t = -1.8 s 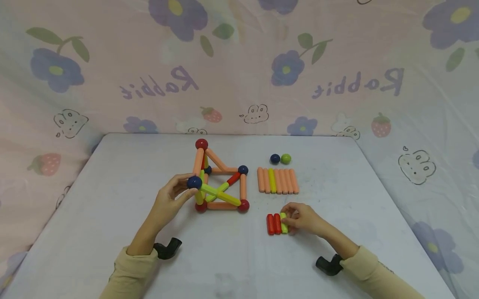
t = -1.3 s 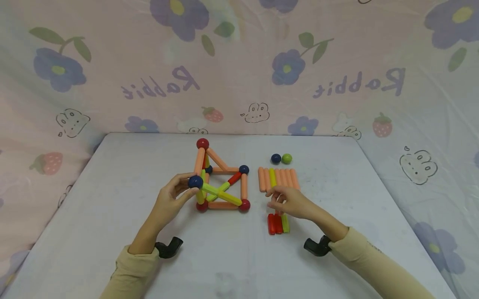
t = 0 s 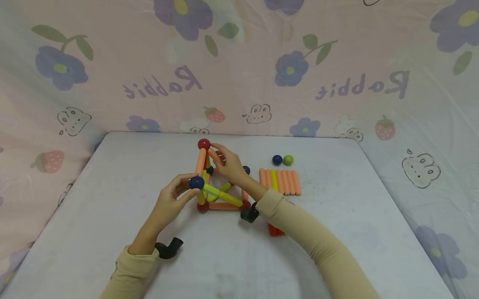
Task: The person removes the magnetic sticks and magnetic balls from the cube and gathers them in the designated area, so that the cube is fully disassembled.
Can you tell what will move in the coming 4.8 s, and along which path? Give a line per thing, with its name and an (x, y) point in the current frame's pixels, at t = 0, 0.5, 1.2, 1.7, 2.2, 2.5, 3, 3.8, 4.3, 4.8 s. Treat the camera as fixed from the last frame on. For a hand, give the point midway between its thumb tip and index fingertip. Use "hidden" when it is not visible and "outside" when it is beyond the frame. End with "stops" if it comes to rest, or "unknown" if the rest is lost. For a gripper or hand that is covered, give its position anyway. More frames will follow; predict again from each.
long orange magnetic stick: (218, 159) (217, 157) (235, 166) (257, 168) (278, 170) (291, 173) (302, 180) stops
left hand: (199, 185) (199, 185) (199, 184) (198, 184) (198, 185) (198, 185) (198, 185) (199, 185) (190, 159) (202, 141)
right hand: (212, 152) (216, 152) (228, 157) (252, 161) (275, 164) (290, 168) (301, 172) (303, 174) (262, 180) (210, 184)

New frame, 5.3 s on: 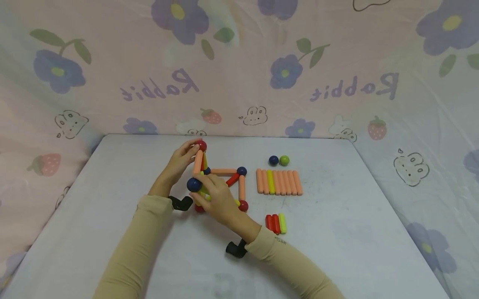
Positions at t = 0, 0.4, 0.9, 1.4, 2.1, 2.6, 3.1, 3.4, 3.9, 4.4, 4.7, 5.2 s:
blue magnetic ball: (194, 185) (195, 189) (200, 194) (208, 195) (223, 186) (230, 181) (230, 181) (229, 181) (233, 182) (231, 183) (231, 184) (237, 178)
long orange magnetic stick: (198, 163) (196, 166) (193, 173) (192, 178) (198, 182) (205, 181) stops
red magnetic ball: (201, 146) (196, 149) (189, 155) (179, 164) (174, 177) (179, 181) stops
left hand: (201, 143) (197, 146) (189, 152) (180, 160) (178, 175) (183, 180) stops
right hand: (192, 186) (195, 189) (199, 195) (208, 196) (223, 187) (228, 182) (225, 181) (224, 183) (231, 182) stops

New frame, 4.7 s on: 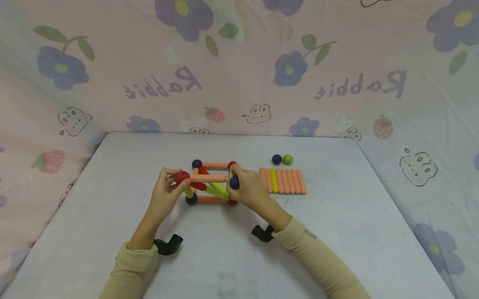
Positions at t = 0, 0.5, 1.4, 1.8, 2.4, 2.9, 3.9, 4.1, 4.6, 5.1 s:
blue magnetic ball: (235, 183) (241, 177) (283, 158) (299, 155) (298, 159) stops
long orange magnetic stick: (208, 178) (208, 178) (208, 177) (208, 177) (210, 178) (209, 177) (207, 178) (208, 178) (229, 172) (250, 171)
right hand: (231, 181) (234, 179) (283, 160) (301, 155) (301, 158) (291, 156) (197, 186) (198, 186) (221, 171) (246, 162)

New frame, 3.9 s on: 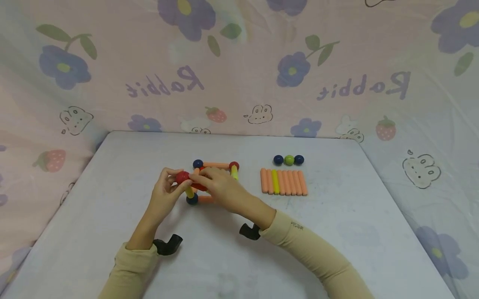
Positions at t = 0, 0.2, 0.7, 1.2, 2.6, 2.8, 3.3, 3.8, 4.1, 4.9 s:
long orange magnetic stick: (207, 179) (209, 179) (231, 175) (252, 174) (259, 183) stops
long yellow magnetic stick: (235, 192) (235, 192) (235, 192) (235, 192) (235, 192) (235, 192) (236, 192) (238, 191) (245, 186) (294, 184)
right hand: (197, 186) (199, 186) (221, 171) (247, 163) (259, 171) (256, 173) (238, 200) (237, 198) (244, 194) (296, 184)

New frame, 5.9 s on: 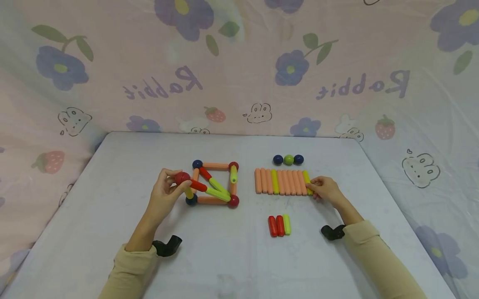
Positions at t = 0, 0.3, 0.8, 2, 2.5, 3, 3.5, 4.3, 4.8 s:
short lime green magnetic stick: (234, 177) (234, 177) (234, 177) (239, 176) (248, 201) (263, 221) (267, 227) stops
right hand: (312, 185) (308, 185) (272, 192) (236, 178) (247, 198) (264, 217) (268, 217) (235, 174) (232, 174)

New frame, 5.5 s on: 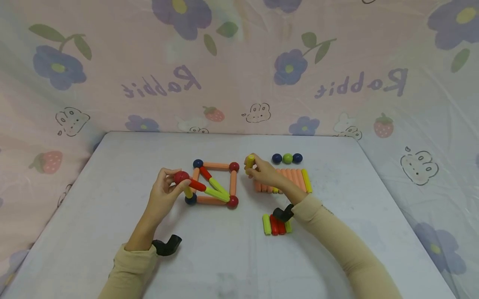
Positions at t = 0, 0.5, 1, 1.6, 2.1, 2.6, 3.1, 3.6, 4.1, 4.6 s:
long yellow magnetic stick: (249, 164) (277, 169) (305, 174) (313, 181) stops
red magnetic ball: (181, 178) (181, 178) (182, 179) (182, 177) (185, 177) (186, 176) (186, 178) (187, 180) (193, 176) (213, 171)
left hand: (185, 178) (185, 177) (186, 177) (185, 176) (189, 176) (191, 179) (194, 184) stops
right hand: (248, 167) (278, 169) (306, 172) (315, 180) (305, 177) (255, 185) (200, 183) (185, 182) (192, 179) (212, 173)

